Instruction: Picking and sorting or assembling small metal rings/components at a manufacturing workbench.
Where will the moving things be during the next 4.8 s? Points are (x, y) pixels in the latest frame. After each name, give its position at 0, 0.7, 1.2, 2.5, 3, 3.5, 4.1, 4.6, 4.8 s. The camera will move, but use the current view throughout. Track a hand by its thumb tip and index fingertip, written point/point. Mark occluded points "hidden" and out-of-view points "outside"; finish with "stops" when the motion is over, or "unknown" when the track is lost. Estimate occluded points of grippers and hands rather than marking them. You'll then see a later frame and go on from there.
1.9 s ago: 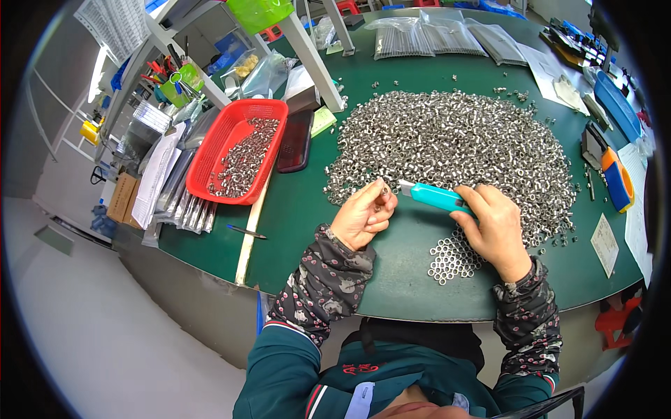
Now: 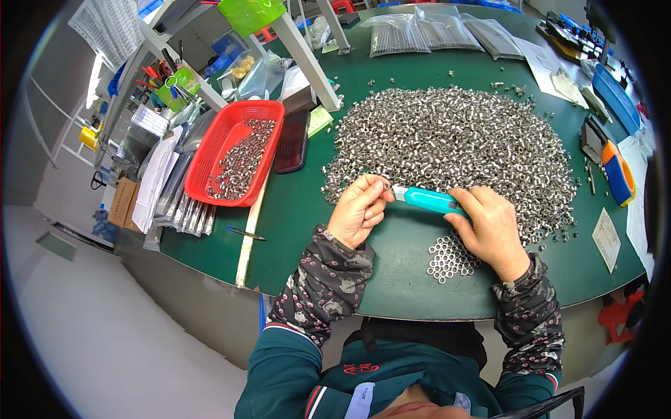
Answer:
teal utility knife: (432, 201) (429, 204) (435, 195) (431, 202) (428, 203) (426, 204) (428, 202) (427, 203) (436, 187)
left hand: (377, 183)/(384, 184) (382, 186)/(387, 186) (378, 184)/(390, 178) (389, 189)/(390, 182) (387, 189)/(387, 188) stops

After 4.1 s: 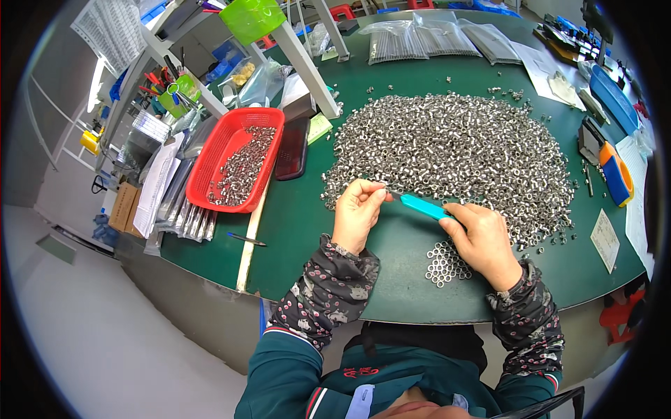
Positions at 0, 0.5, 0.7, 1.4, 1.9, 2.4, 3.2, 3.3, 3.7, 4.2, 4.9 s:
teal utility knife: (426, 207) (425, 208) (434, 193) (427, 206) (440, 189) (439, 191) (439, 192) (443, 189) (446, 178) (442, 188) (427, 208)
small metal ring: (388, 190) (391, 193) (388, 192) (391, 193) (386, 191) (388, 192) (381, 195) (382, 197) (430, 252) (436, 251) (436, 251)
small metal ring: hidden hidden hidden hidden hidden hidden hidden hidden hidden (394, 205) (387, 191)
left hand: (381, 191)/(381, 187) (385, 194)/(385, 191) (381, 193)/(383, 190) (385, 193)/(386, 189) (379, 189)/(381, 189) (379, 191)/(385, 189) (372, 188)/(383, 194) (372, 187)/(383, 195) (420, 255)/(424, 242) (389, 204)/(390, 201) (378, 189)/(385, 186)
right hand: (444, 222)/(449, 212) (444, 225)/(451, 209) (449, 217)/(458, 197) (446, 222)/(451, 208) (457, 208)/(462, 192) (455, 210)/(462, 193) (456, 211)/(462, 194) (459, 207)/(466, 191) (462, 196)/(470, 181) (459, 206)/(464, 190) (443, 222)/(448, 208)

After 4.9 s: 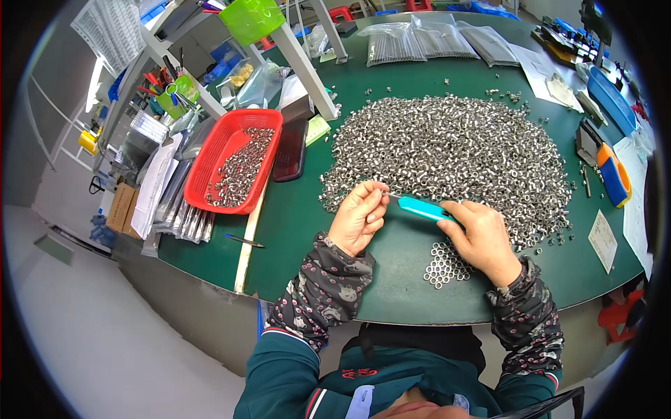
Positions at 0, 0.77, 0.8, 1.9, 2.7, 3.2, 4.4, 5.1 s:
small metal ring: (385, 193) (382, 191) (382, 191) (384, 198) (383, 197) (384, 198) (383, 207) (390, 221)
left hand: (376, 191)/(383, 188) (375, 189)/(385, 184) (374, 189)/(385, 183) (375, 194)/(383, 191) (377, 192)/(384, 192) (377, 191)/(385, 195) (380, 192)/(383, 205) (391, 212)/(384, 225)

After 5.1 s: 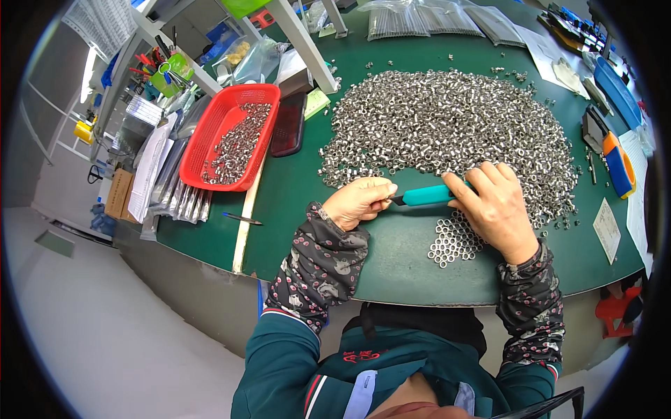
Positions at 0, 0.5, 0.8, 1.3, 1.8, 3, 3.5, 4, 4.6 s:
small metal ring: (392, 196) (396, 193) (384, 169) (387, 170) (387, 174) (383, 165) (384, 165) (390, 169) (392, 169)
left hand: (393, 187)/(386, 201) (395, 182)/(394, 196) (375, 166)/(382, 166) (379, 171)/(385, 164) (380, 169)/(388, 169) (371, 163)/(383, 160) (375, 163)/(384, 162) (382, 168)/(385, 164) (385, 171)/(387, 167)
right hand: (457, 203)/(453, 177) (467, 195)/(455, 174) (452, 202)/(454, 179) (442, 204)/(443, 189) (443, 203)/(445, 185) (454, 204)/(456, 182) (448, 206)/(452, 186) (447, 202)/(451, 194) (447, 201)/(453, 197)

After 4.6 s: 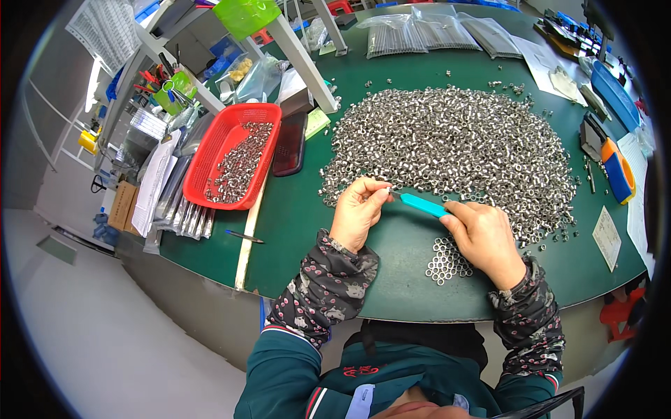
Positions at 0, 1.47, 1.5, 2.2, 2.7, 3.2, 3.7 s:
teal utility knife: (426, 205) (425, 205) (424, 203) (441, 177) (439, 180) (432, 194) (425, 204)
small metal ring: (391, 189) (388, 187) (388, 186) (378, 191) (434, 242) hidden hidden
left hand: (384, 190)/(386, 187) (381, 187)/(385, 181) (382, 187)/(386, 181) (377, 190)/(385, 193) (428, 246)/(436, 236) (380, 196)/(383, 189) (378, 186)/(386, 183)
right hand: (444, 219)/(451, 215) (443, 221)/(448, 207) (443, 221)/(449, 206) (458, 196)/(461, 184) (456, 199)/(460, 184) (449, 211)/(454, 197) (443, 218)/(448, 207)

